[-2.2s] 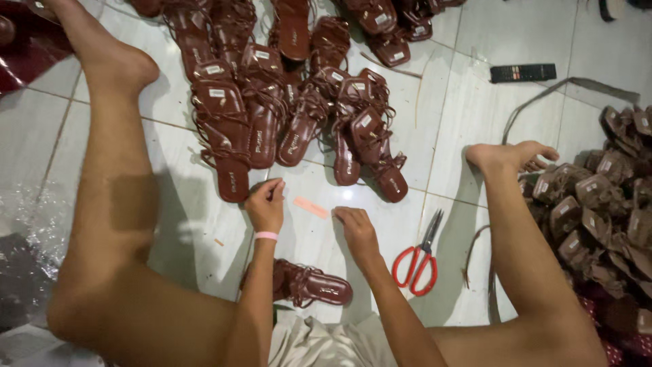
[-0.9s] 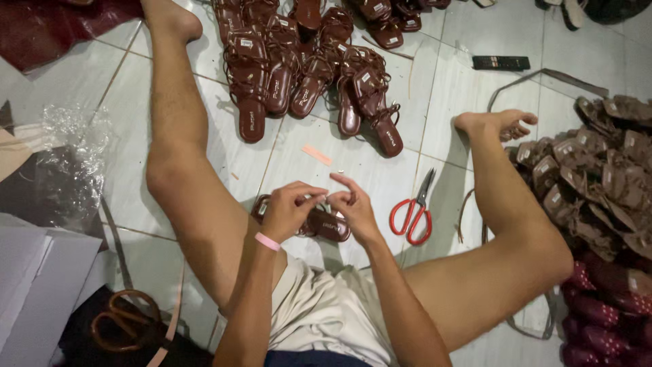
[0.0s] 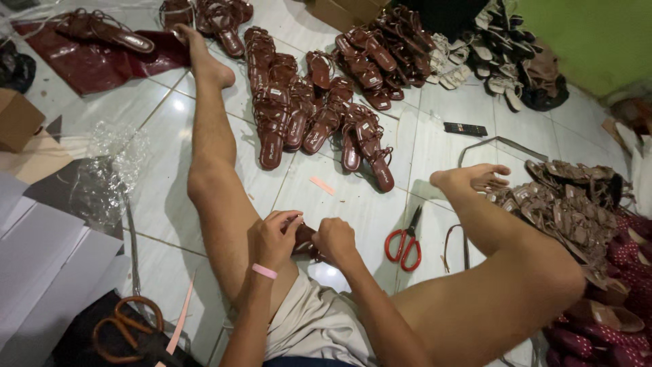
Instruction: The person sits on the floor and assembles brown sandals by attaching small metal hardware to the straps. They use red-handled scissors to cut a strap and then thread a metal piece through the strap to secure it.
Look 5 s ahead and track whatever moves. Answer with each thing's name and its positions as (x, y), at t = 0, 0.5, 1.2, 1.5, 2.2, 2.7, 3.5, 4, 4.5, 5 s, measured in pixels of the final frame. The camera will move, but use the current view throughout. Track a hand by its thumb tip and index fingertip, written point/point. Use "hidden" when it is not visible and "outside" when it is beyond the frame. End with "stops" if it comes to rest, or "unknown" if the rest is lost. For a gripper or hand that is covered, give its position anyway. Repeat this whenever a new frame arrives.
brown strappy sandal: (305, 241) (318, 239) outside outside outside outside outside outside outside outside
small gold metal piece: (300, 218) (309, 226) outside outside outside outside outside outside outside outside
left hand: (300, 218)/(299, 213) (308, 227)/(309, 220) outside outside outside outside outside outside/(396, 363) outside outside
right hand: (320, 233)/(325, 235) (340, 243)/(341, 243) outside/(390, 362) outside outside outside outside outside stops

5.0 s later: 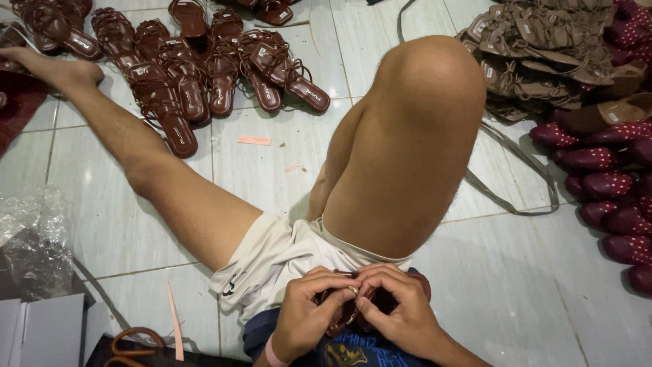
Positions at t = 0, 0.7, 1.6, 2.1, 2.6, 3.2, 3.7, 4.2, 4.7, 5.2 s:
brown strappy sandal: (354, 303) (356, 301) (352, 302) (351, 302) (368, 296) (361, 289) (355, 294) (354, 294) (348, 290) (325, 280)
left hand: (350, 292)/(355, 283) (346, 294)/(350, 285) (340, 291)/(344, 283) (337, 287)/(338, 278) (359, 314)/(361, 304) (351, 290)/(356, 283) (350, 280)/(350, 275) (355, 284)/(354, 281) (357, 285)/(354, 280) (361, 292)/(357, 285)
right hand: (358, 300)/(366, 296) (357, 300)/(364, 292) (356, 302)/(362, 294) (365, 302)/(370, 296) (387, 295)/(391, 294) (378, 289)/(379, 286) (366, 290)/(369, 282) (364, 290)/(367, 284) (368, 288)/(366, 271) (370, 284)/(366, 276)

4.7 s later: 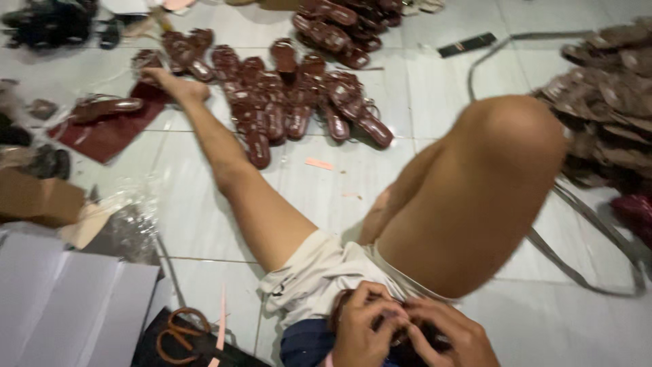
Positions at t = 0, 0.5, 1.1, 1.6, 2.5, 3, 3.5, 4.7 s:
brown strappy sandal: (392, 324) (367, 311) (397, 330) (400, 328) (400, 326) (401, 326) (400, 329) (396, 331)
left hand: (402, 320)/(400, 315) (404, 330)/(402, 322) (399, 332)/(402, 327) (401, 329)/(400, 322) (398, 322)/(396, 318) (389, 325)/(401, 318) (391, 338)/(401, 321) (390, 323)/(391, 318)
right hand: (412, 327)/(412, 309) (412, 326)/(408, 317) (410, 342)/(407, 325) (413, 344)/(407, 325) (404, 334)/(407, 324) (408, 334)/(411, 326) (407, 338)/(407, 328) (402, 334)/(405, 322)

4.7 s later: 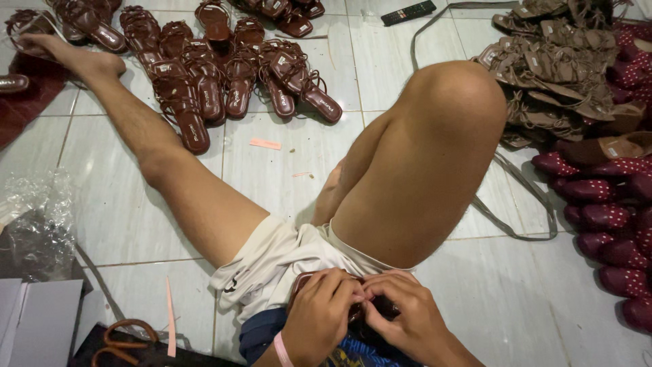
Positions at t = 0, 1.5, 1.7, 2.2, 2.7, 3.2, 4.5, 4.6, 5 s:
small gold metal piece: hidden hidden hidden hidden hidden hidden (338, 301) (342, 302) (361, 299)
left hand: (353, 298)/(354, 293) (355, 302)/(362, 291) (359, 308)/(364, 295) (354, 303)/(359, 290) (346, 301)/(359, 291) (332, 348)/(344, 338) (335, 310)/(332, 310) (336, 306)/(335, 304) (345, 301)/(355, 299)

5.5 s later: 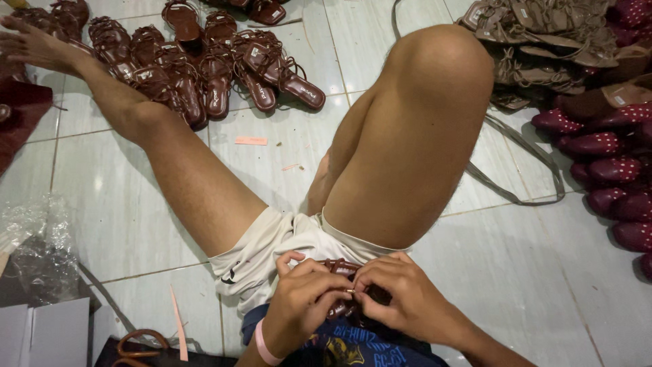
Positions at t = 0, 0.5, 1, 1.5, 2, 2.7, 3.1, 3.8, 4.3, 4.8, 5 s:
small gold metal piece: (349, 292) (351, 294) (353, 294) (355, 300) (358, 306) (355, 303) (351, 300) (352, 299) (353, 297) (350, 301) (348, 300)
left hand: (344, 293)/(347, 289) (342, 294)/(345, 291) (338, 296)/(344, 296) (342, 301)/(347, 301) (339, 307)/(349, 309) (341, 306)/(345, 309) (342, 303)/(342, 302) (344, 300)/(345, 299) (344, 298)/(348, 292) (341, 298)/(341, 299) (340, 299)/(340, 297)
right hand: (360, 301)/(364, 292) (358, 299)/(359, 297) (359, 301)/(360, 299) (364, 305)/(365, 306) (364, 310)/(366, 309) (361, 307)/(367, 311) (361, 309)/(364, 303) (360, 315)/(359, 305) (359, 310)/(361, 300) (356, 312)/(358, 304) (354, 313)/(354, 305)

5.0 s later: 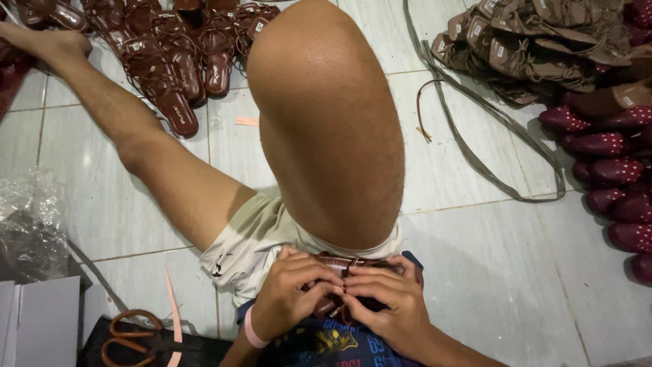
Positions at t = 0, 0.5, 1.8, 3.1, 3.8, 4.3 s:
small gold metal piece: (343, 288) (341, 292) (346, 294) (350, 303) stops
left hand: (335, 287)/(335, 286) (334, 292)/(335, 287) (334, 295)/(338, 290) (330, 302)/(342, 304) (341, 301)/(339, 300) (338, 299)/(339, 298)
right hand: (348, 302)/(349, 294) (344, 302)/(348, 296) (352, 305)/(356, 295) (357, 310)/(358, 308) stops

